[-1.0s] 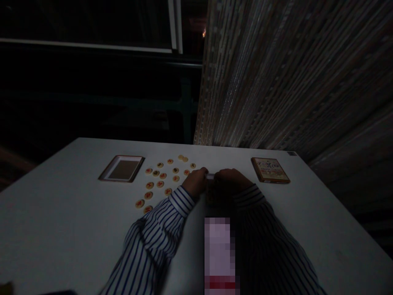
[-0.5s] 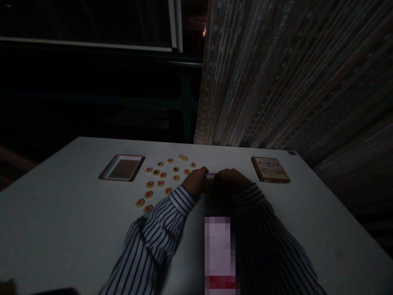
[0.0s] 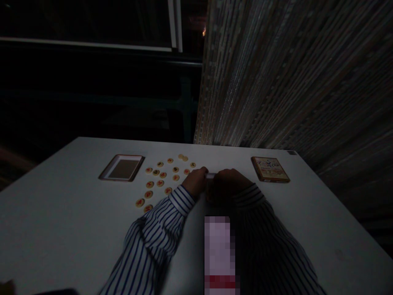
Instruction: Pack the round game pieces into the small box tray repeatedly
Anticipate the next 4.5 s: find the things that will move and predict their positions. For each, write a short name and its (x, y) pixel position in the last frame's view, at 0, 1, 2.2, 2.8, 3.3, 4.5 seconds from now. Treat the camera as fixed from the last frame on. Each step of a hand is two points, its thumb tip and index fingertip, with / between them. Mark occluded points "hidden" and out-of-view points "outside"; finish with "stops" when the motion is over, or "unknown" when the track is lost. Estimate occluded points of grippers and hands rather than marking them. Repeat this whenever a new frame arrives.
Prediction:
left hand: (206, 178)/(209, 174) (206, 179)/(209, 175) (204, 178)/(208, 172) (196, 170)/(197, 165) (174, 163)/(171, 162) (178, 166)/(177, 167)
right hand: (216, 183)/(219, 182) (224, 182)/(223, 182) (225, 179)/(222, 176) (219, 174)/(218, 170) (213, 172)/(212, 169) (213, 174)/(211, 170)

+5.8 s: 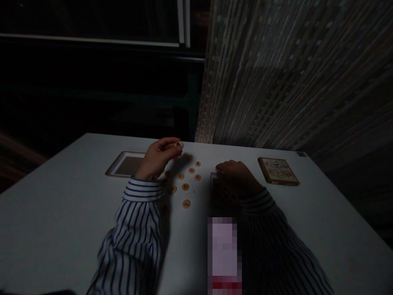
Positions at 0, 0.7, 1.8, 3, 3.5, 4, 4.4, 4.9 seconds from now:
round wooden game piece with dark marking: (179, 145) (214, 163) (221, 168) (218, 173) (217, 173) (216, 174) hidden hidden
left hand: (182, 148)/(180, 141) (220, 168)/(217, 161) (220, 169)/(221, 168) (217, 171)/(216, 168) (216, 172)/(216, 170) (213, 173)/(215, 170) (208, 170)/(210, 167) (205, 172)/(209, 168)
right hand: (219, 173)/(217, 169) (231, 166)/(228, 161) (226, 169)/(221, 165) (221, 176)/(218, 172) (220, 178)/(217, 172) (220, 180)/(217, 173) (220, 179)/(218, 175) (216, 181)/(218, 180)

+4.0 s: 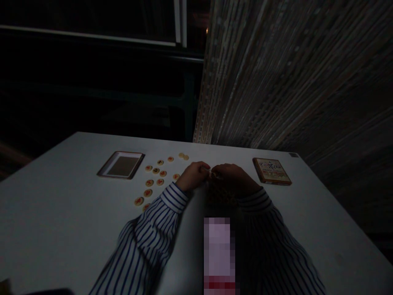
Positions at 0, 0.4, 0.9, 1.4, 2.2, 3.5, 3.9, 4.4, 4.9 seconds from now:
left hand: (209, 173)/(210, 170) (204, 170)/(206, 167) (201, 172)/(205, 168) (201, 172)/(204, 168) (201, 173)/(204, 169) (200, 174)/(204, 169) (193, 161)/(195, 158) (154, 138)/(154, 136) (173, 161)/(173, 155)
right hand: (215, 180)/(213, 173) (215, 179)/(214, 175) (212, 181)/(214, 180) (211, 182)/(214, 182) (213, 183)/(214, 183) (212, 183)/(214, 182) (214, 175)/(214, 175) (217, 168)/(215, 166) (192, 161)/(193, 158)

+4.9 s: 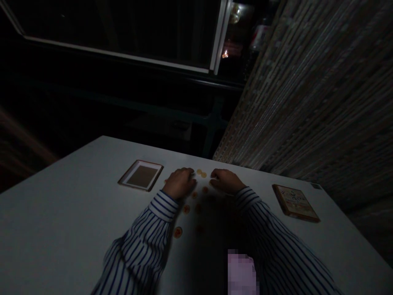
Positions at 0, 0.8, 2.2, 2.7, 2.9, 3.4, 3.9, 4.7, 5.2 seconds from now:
round wooden game piece with red marking: (203, 175) (204, 174) (197, 171) (198, 180) (196, 182) stops
round wooden game piece with plain back: (199, 172) (199, 172) (199, 172) (199, 172) (199, 172) (199, 172) (199, 172) (196, 170) (191, 167)
left hand: (194, 180)/(194, 173) (192, 179)/(196, 174) (199, 174)/(200, 171) (186, 172)/(186, 165) (186, 172)/(185, 166) (187, 174)/(185, 168) (187, 175)/(187, 171) (187, 175)/(189, 169) (191, 172)/(192, 164)
right hand: (212, 181)/(212, 177) (204, 176)/(204, 174) (198, 171)/(198, 170) (199, 179)/(199, 179) (199, 180)/(197, 181) (197, 181)/(196, 182) (200, 174)/(199, 172) (195, 170)/(196, 170) (191, 166)/(190, 167)

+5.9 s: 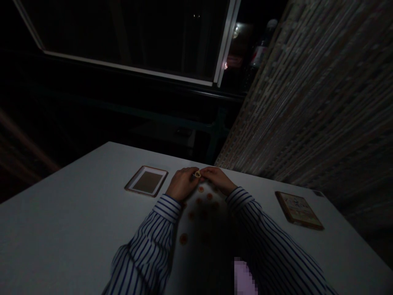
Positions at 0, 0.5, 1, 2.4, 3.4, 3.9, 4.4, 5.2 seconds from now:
round wooden game piece with plain back: (198, 175) (201, 175) (210, 178) (239, 189) (244, 190) stops
left hand: (199, 178)/(201, 170) (202, 178)/(204, 170) (211, 183)/(212, 174) (240, 193)/(238, 183) (246, 194)/(245, 187) (245, 190)/(242, 189) (242, 188)/(239, 187) (246, 193)/(240, 190)
right hand: (200, 172)/(198, 174) (215, 173)/(211, 174) (232, 180)/(226, 180) (255, 185)/(250, 184) (245, 190)/(242, 188) stops

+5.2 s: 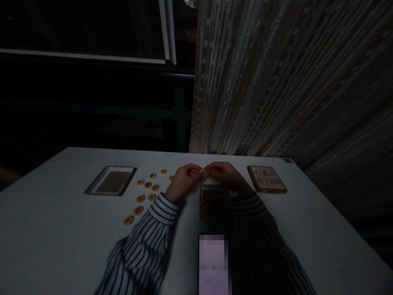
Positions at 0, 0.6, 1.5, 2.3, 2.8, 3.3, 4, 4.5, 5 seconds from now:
left hand: (206, 173)/(203, 171) (203, 172)/(204, 174) (202, 176)/(203, 177) (199, 179)/(201, 177) (198, 181)/(201, 179) (197, 184)/(201, 181) stops
right hand: (207, 172)/(204, 172) (208, 173)/(205, 173) (203, 184)/(204, 178) (208, 188)/(210, 186) stops

